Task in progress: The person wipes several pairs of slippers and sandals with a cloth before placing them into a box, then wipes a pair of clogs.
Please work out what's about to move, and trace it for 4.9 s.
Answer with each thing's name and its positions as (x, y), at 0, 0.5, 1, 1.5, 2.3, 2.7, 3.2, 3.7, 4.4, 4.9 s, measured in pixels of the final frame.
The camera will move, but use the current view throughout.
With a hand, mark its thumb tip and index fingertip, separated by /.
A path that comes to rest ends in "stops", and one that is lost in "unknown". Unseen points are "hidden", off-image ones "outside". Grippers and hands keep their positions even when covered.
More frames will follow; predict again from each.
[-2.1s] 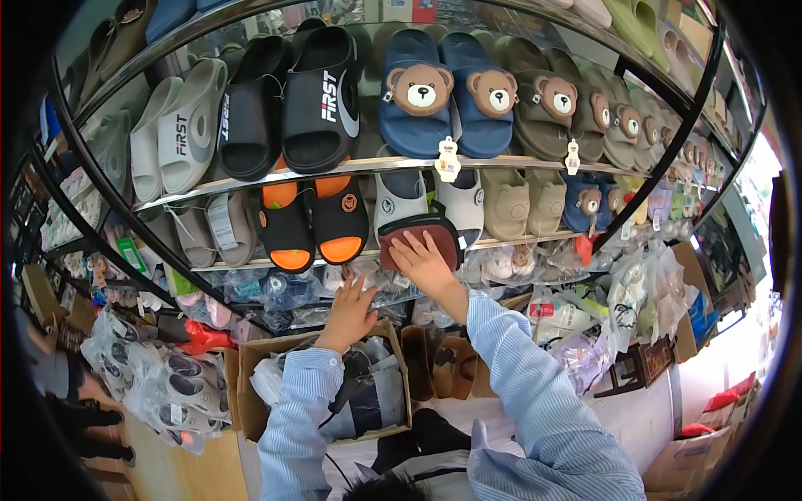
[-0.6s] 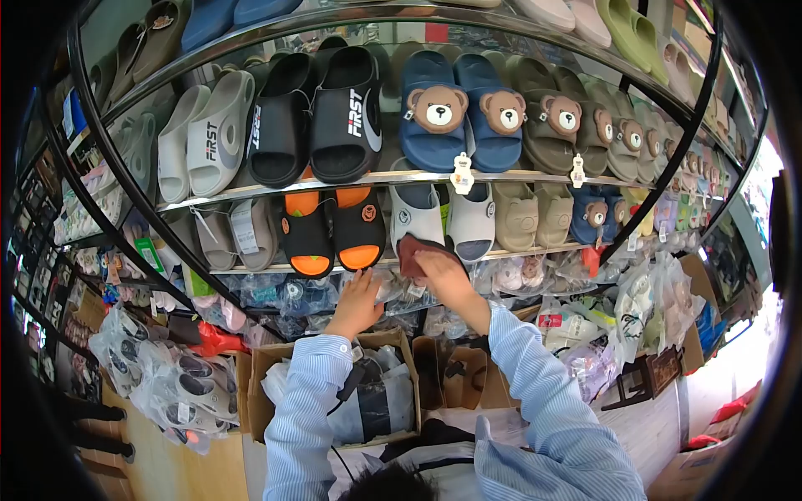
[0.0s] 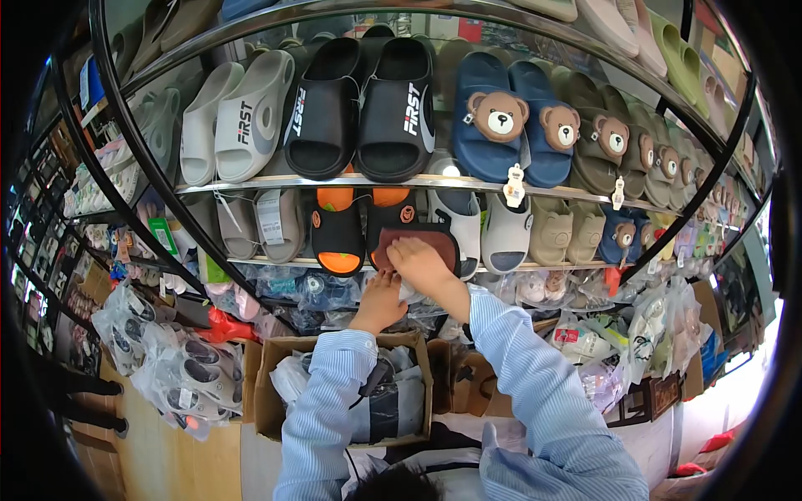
maroon cleaning cloth: (416, 248) (397, 223) (377, 199) (365, 218) (346, 251) (357, 259) (405, 251) (586, 197) (579, 186) (571, 187)
left hand: (403, 305)/(398, 276) (404, 306)/(398, 281) (403, 308)/(398, 285) (403, 308)/(394, 287) (351, 312)/(342, 287) (359, 315)/(348, 286) (376, 298)/(373, 265) (485, 230)/(497, 188) (490, 218)/(493, 174) (489, 219)/(494, 174)
right hand: (400, 262)/(392, 246) (386, 189)/(383, 181) (383, 194)/(378, 186) (332, 178)/(332, 168) (332, 276)/(320, 265) (334, 277)/(338, 268) (392, 269)/(385, 248) (572, 214)/(581, 185) (554, 194)/(559, 178) (553, 195)/(557, 181)

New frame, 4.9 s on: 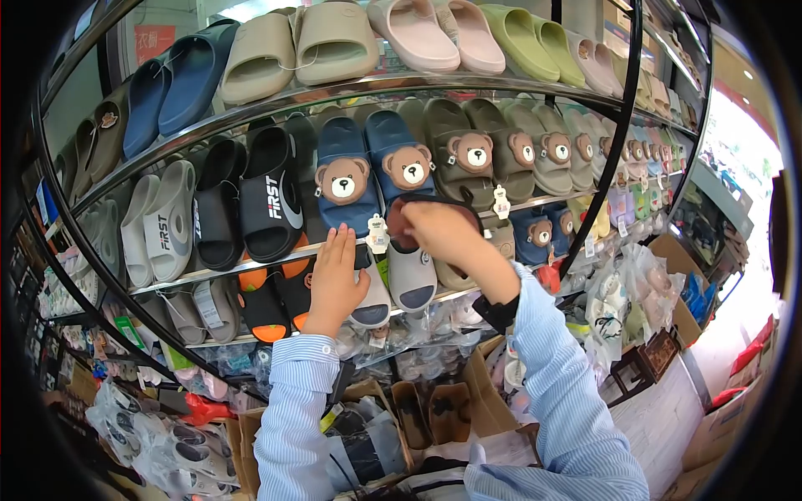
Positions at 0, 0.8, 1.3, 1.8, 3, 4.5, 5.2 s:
maroon cleaning cloth: (426, 219) (370, 191) (368, 170) (370, 132) (371, 117) (494, 243) (394, 394)
pair of large blue bear slippers: (373, 174) (373, 174) (373, 174) (373, 174) (373, 174) (364, 172) (323, 435)
left hand: (359, 271)/(351, 232) (360, 272)/(351, 231) (359, 271)/(350, 232) (358, 270)/(348, 230) (355, 273)/(347, 232) (345, 184)/(339, 198) (302, 451)/(304, 448)
right hand: (409, 233)/(410, 219) (354, 221)/(335, 205) (357, 195)/(339, 170) (350, 147)/(349, 140) (360, 131)/(347, 121) (500, 242)/(489, 221) (406, 399)/(387, 391)

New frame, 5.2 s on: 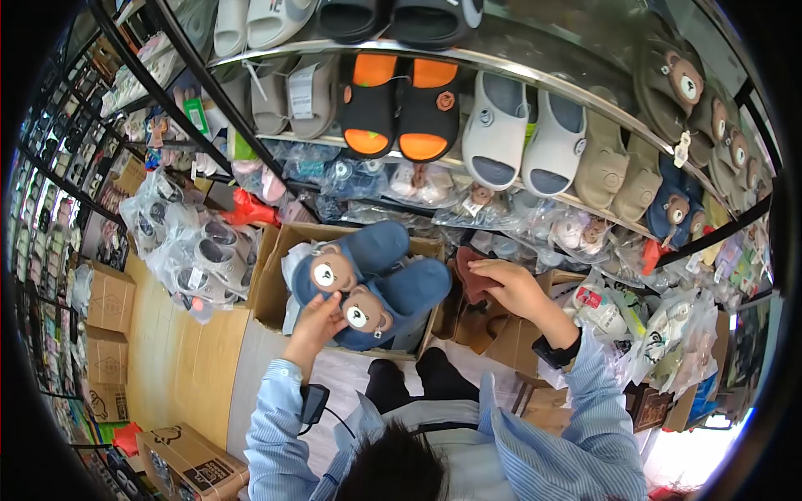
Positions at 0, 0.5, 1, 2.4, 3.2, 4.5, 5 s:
maroon cleaning cloth: (479, 276) (433, 309) (515, 383) (641, 419) (637, 375) (628, 392) (634, 404)
pair of large blue bear slippers: (370, 284) (380, 321) (467, 389) (636, 366) (625, 355) (637, 357) (638, 360)
left hand: (335, 293)/(339, 289) (354, 317)/(362, 319) (438, 356)/(444, 363) (634, 339)/(621, 346) (616, 346)/(600, 335) (604, 369)/(614, 366) (606, 378)/(619, 380)
right hand: (487, 288)/(474, 269) (403, 322)/(400, 308) (482, 389)/(481, 376) (639, 419)/(644, 412) (632, 372)/(636, 362) (619, 397)/(623, 383) (625, 404)/(629, 393)

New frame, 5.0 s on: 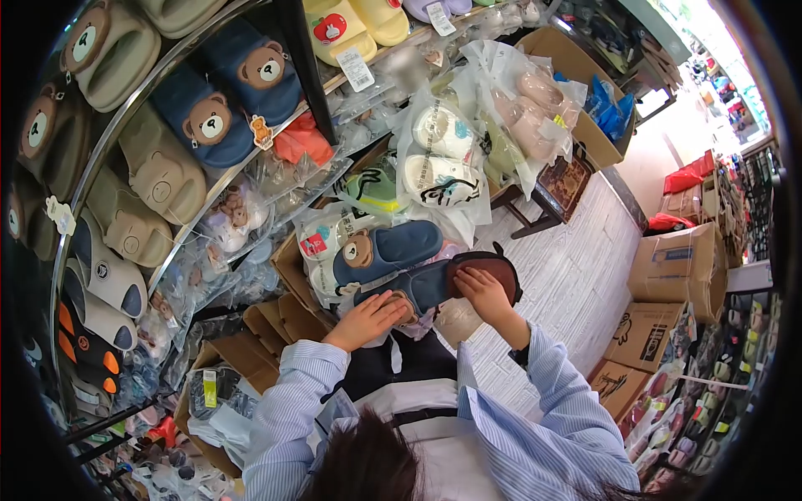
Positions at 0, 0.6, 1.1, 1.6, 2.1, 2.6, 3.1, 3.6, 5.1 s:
maroon cleaning cloth: (482, 277) (471, 250) (426, 247) (426, 244) (429, 245) (436, 244) (433, 248) (437, 249) (370, 213)
left hand: (384, 320)/(404, 306) (378, 327)/(400, 311) (379, 327)/(399, 308) (378, 325)/(399, 307) (377, 326)/(399, 308) (377, 328)/(399, 309) (378, 328)/(399, 309) (379, 328)/(400, 309) (351, 307)/(354, 280)
right hand: (466, 293)/(457, 278) (460, 272)/(448, 253) (412, 278)/(401, 250) (403, 272)/(402, 252) (401, 264)/(404, 246) (405, 256)/(414, 241) (415, 274)/(415, 238) (432, 324)/(423, 293) (378, 230)/(367, 211)

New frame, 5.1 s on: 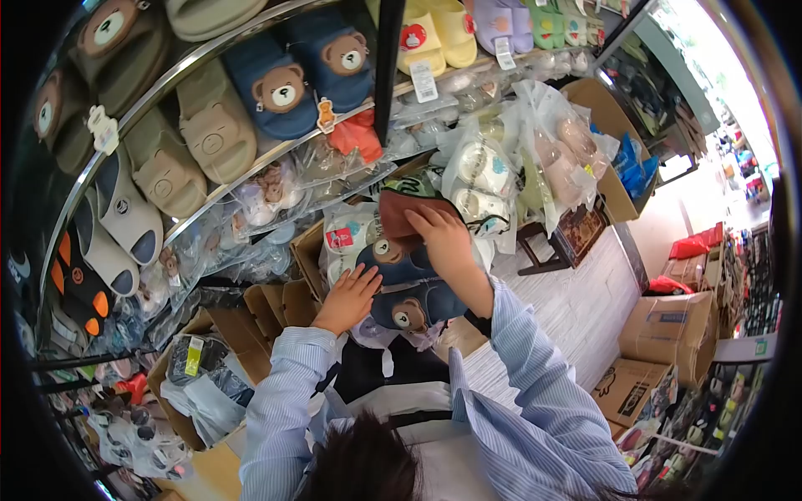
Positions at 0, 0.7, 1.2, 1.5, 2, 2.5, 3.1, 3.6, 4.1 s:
maroon cleaning cloth: (416, 217) (350, 281) (381, 324) (401, 318) (491, 266) (479, 261) (421, 280) (408, 304) (408, 304)
pair of large blue bear slippers: (411, 281) (411, 281) (411, 281) (411, 281) (418, 281) (407, 283) (304, 310) (240, 334) (98, 383)
left hand: (370, 303)/(380, 278) (335, 337)/(340, 318) (331, 310)/(336, 289) (355, 293)/(354, 272) (397, 285)/(371, 270) (366, 280)/(368, 276) (265, 338)/(276, 331) (229, 366)/(232, 361) (120, 400)/(126, 387)
right hand: (418, 234)/(413, 214) (358, 291)/(349, 288) (389, 345)/(378, 339) (424, 327)/(401, 318) (500, 282)/(499, 262) (492, 278)/(487, 258) (418, 306)/(405, 280) (262, 376)/(260, 339) (133, 419)/(99, 370)

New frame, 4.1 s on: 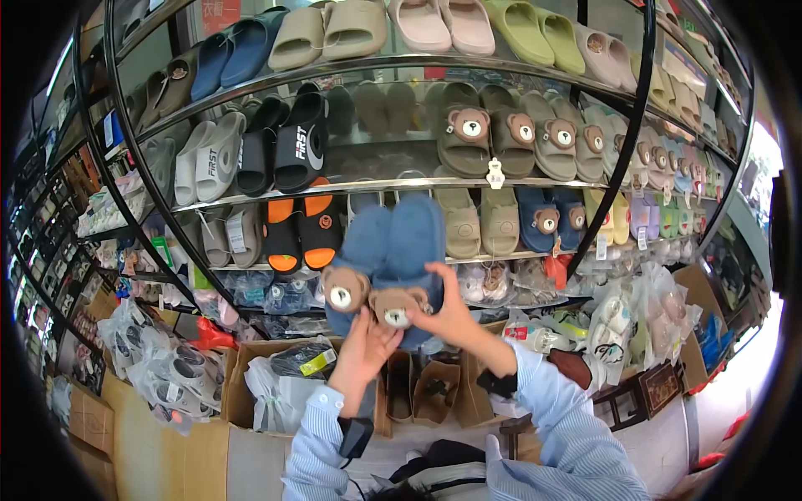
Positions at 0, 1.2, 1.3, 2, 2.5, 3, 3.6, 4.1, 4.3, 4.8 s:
pair of large blue bear slippers: (383, 276) (373, 143) (374, 143) (376, 144) (379, 132) stops
left hand: (362, 307)/(379, 304) (376, 171)/(364, 178) (374, 174)/(361, 179) (366, 199)/(363, 171) (374, 180)/(371, 158) (356, 187)/(357, 165) (356, 184)/(357, 170) (356, 185)/(343, 158) (362, 190)/(349, 159) (405, 232)/(400, 208)
right hand: (409, 315)/(429, 265) (410, 141)/(416, 117) (409, 144)/(412, 120) (404, 199)/(400, 176) (409, 180)/(403, 166) (417, 179)/(411, 169) (416, 179)/(409, 166) (412, 178)/(413, 160) (410, 180)/(413, 163) (396, 217)/(392, 207)

